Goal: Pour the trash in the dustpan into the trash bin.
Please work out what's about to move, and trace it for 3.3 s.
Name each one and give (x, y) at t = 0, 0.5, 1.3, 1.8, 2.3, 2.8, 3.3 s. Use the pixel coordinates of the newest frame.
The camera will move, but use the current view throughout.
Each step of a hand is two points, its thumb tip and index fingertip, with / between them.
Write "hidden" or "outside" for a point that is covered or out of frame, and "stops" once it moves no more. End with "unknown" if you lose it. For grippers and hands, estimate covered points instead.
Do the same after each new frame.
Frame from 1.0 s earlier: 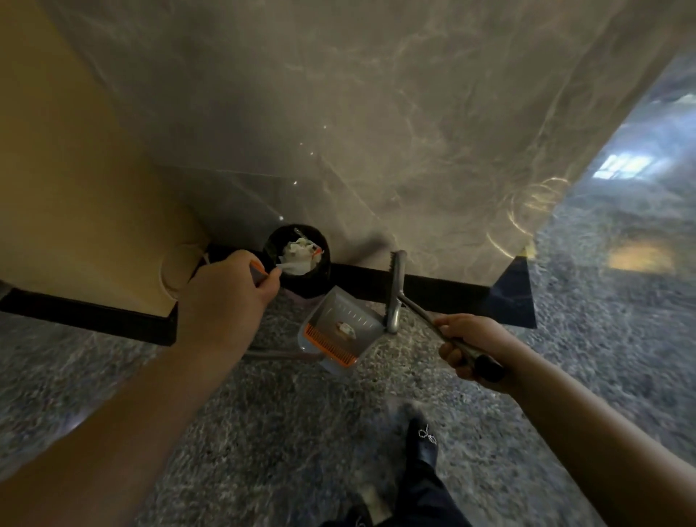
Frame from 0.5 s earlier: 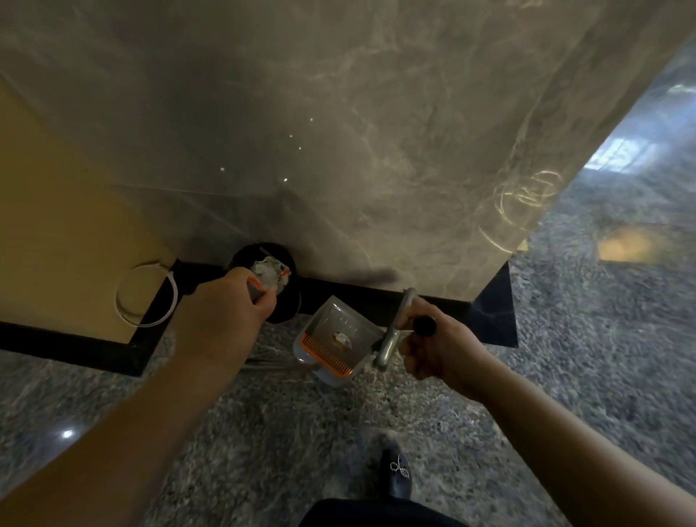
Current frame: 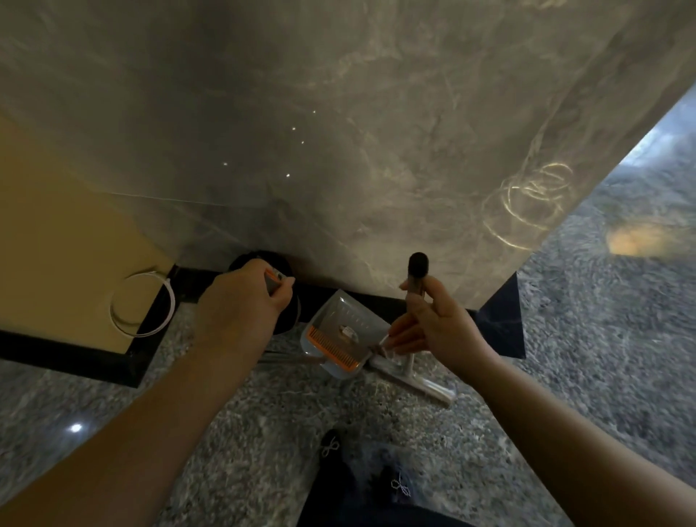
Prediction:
gray dustpan with orange comb: (344, 334) (328, 289) (334, 269) (368, 243) (378, 228) (379, 221) (380, 228)
broom with black-tipped metal handle: (412, 331) (390, 306) (404, 251) (421, 225) (425, 218) stops
left hand: (288, 276)/(270, 290) (295, 231)/(278, 242) (322, 224)/(316, 224) (353, 215)/(342, 201) (364, 196)/(358, 181) (364, 196)/(359, 181) (361, 206)/(355, 185)
right hand: (407, 292)/(399, 284) (411, 270)/(407, 262) (426, 218)/(424, 209) (435, 192)/(433, 188) (431, 181)/(432, 177) stops

